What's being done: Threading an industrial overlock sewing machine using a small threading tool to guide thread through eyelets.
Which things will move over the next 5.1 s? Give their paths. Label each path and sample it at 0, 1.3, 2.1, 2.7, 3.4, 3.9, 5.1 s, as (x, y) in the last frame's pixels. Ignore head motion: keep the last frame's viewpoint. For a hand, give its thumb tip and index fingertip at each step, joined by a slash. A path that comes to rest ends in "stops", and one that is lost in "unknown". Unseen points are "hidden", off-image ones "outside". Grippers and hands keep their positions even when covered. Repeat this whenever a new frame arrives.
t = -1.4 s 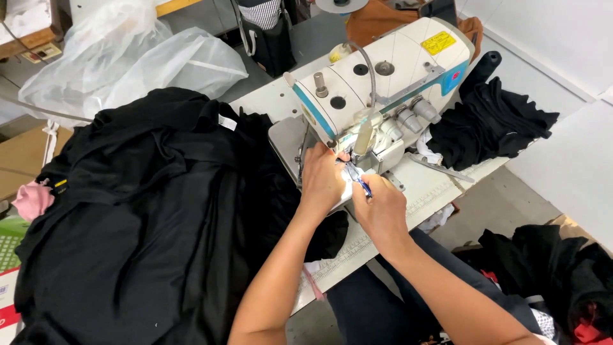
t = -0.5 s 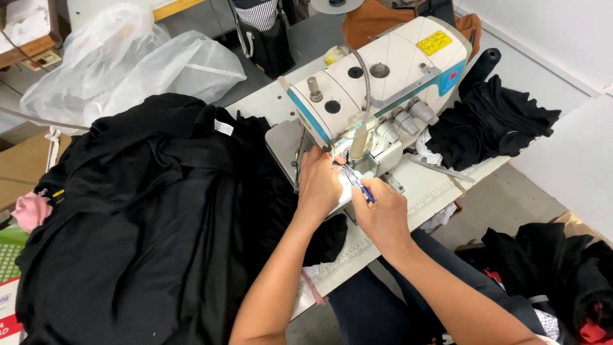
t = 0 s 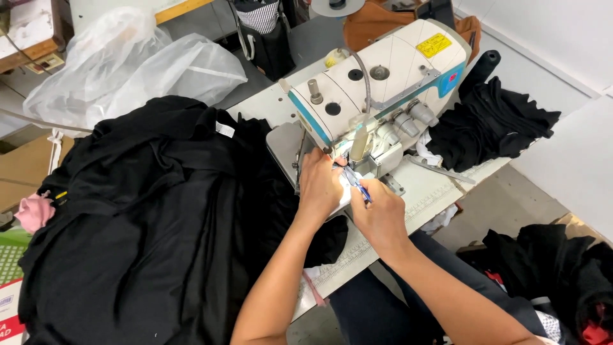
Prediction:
blue-handled thread snips: (358, 186) (418, 184) (415, 192) stops
metal threading tweezers: (443, 172) (443, 172) (446, 174) (372, 194) (357, 188) (359, 191) (439, 181)
left hand: (340, 168)/(340, 168) (339, 165)/(335, 168) (339, 168)/(338, 168) (337, 168)/(338, 169) (337, 167)/(337, 169) (334, 166)/(334, 167) (337, 175)/(331, 184)
right hand: (357, 191)/(360, 190) (416, 183)/(420, 179) (462, 184)/(463, 180) (373, 201)/(372, 204) (363, 193)/(377, 217) (367, 195)/(386, 221) (415, 171)/(415, 166)

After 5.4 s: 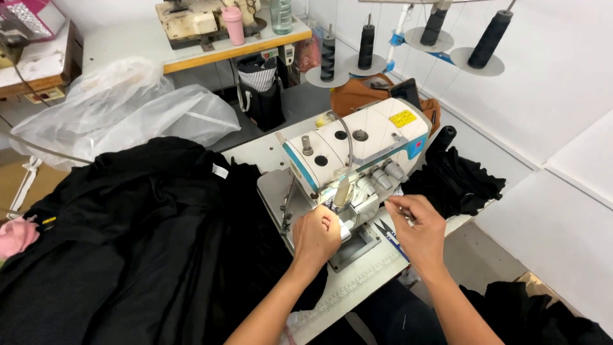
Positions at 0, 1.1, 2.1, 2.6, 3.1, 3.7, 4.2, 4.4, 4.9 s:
metal threading tweezers: (407, 217) (365, 209) (365, 211) (393, 259) (436, 283) (442, 215) (438, 24) (450, 36) (495, 256)
left hand: (333, 222)/(331, 230) (350, 248)/(349, 254) (398, 318)/(401, 327) outside (370, 235)/(358, 232) (342, 228)/(355, 228) stops
right hand: (387, 205)/(387, 199) (357, 183)/(362, 177) (355, 187)/(360, 179) (364, 255)/(356, 264) (406, 275)/(401, 290) (411, 203)/(408, 201) (404, 35)/(413, 29) (415, 49)/(412, 56) (498, 266)/(494, 267)

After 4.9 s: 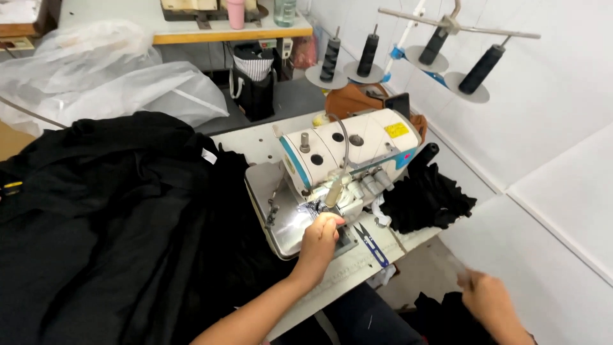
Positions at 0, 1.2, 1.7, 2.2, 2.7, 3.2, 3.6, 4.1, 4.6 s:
metal threading tweezers: (460, 269) (367, 208) (380, 214) (391, 264) (435, 325) (437, 232) (437, 78) (477, 26) (428, 173)
left hand: (331, 224)/(345, 226) (345, 270)/(356, 268) outside (381, 321)/(375, 310) (340, 230)/(350, 232) (359, 257)/(369, 263) (360, 253)/(370, 259) (354, 251)/(366, 258) (351, 256)/(362, 257)
right hand: (461, 279)/(458, 279) (363, 188)/(369, 180) (369, 206)/(374, 194) (367, 266)/(361, 278) (409, 327)/(403, 333) (420, 222)/(411, 221) (422, 73)/(416, 86) (449, 29)/(443, 29) (398, 162)/(398, 192)

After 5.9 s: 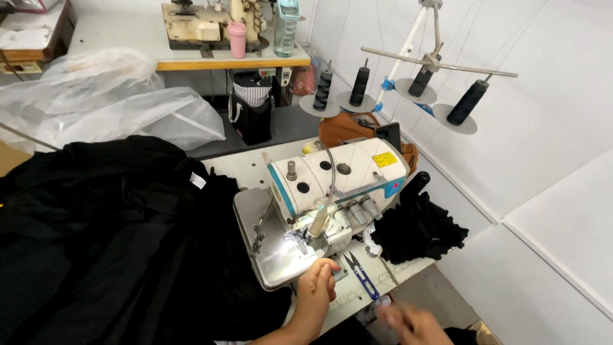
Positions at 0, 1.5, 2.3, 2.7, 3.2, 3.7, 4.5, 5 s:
blue-handled thread snips: (362, 276) (362, 276) (362, 276) (362, 276) (358, 269) (379, 280) (359, 279) (342, 278)
metal threading tweezers: (404, 318) outside (393, 317) (391, 271) (359, 282) (402, 281) (419, 295) (369, 291)
left hand: (328, 268)/(340, 274) (330, 271)/(342, 279) (348, 283)/(350, 279) (341, 276)/(344, 276) (346, 281)/(344, 281) (339, 278)/(340, 269) stops
right hand: (385, 297)/(375, 303) outside (366, 312)/(362, 321) (386, 282)/(389, 279) (364, 281)/(362, 276) (389, 279)/(382, 284) (403, 285)/(400, 285) (346, 289)/(351, 298)

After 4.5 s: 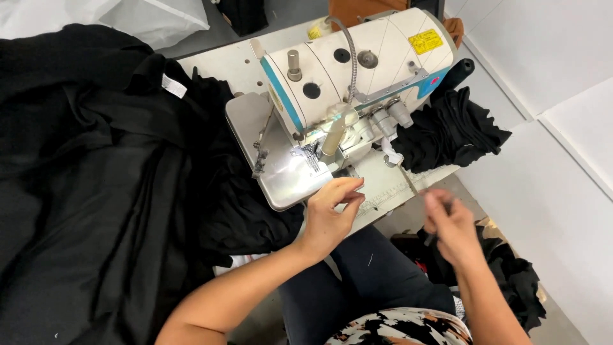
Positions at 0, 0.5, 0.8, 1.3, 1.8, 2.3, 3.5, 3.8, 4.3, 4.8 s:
blue-handled thread snips: (385, 199) (372, 203) (395, 182) stops
metal threading tweezers: (446, 206) (391, 205) (393, 176) (402, 170) (363, 183) (361, 182) (358, 184) (359, 184) (362, 178) (343, 184)
left hand: (361, 198)/(363, 180) (357, 197)/(361, 178) (350, 192)/(360, 180) (350, 178)/(350, 171) (348, 175)/(353, 170) (351, 178)/(355, 172) (344, 168)/(352, 171) (345, 173)/(349, 165) (312, 191)/(319, 175) (309, 154)/(310, 151)
right hand: (429, 196)/(425, 195) (366, 203)/(370, 211) (385, 185)/(399, 186) (404, 180)/(408, 163) (365, 201)/(365, 185) (366, 194)/(363, 183) (360, 189)/(362, 182) (361, 189)/(362, 184) (367, 193)/(368, 186) (350, 195)/(344, 186)

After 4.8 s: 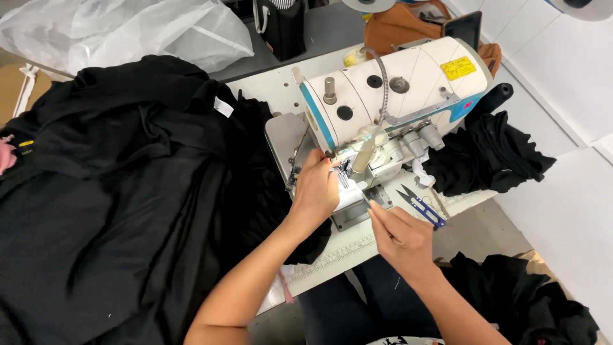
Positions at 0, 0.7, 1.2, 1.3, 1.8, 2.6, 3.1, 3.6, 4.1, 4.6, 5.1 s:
metal threading tweezers: (367, 200) (356, 188) stops
right hand: (374, 211)/(368, 203) (359, 199)/(355, 191) stops

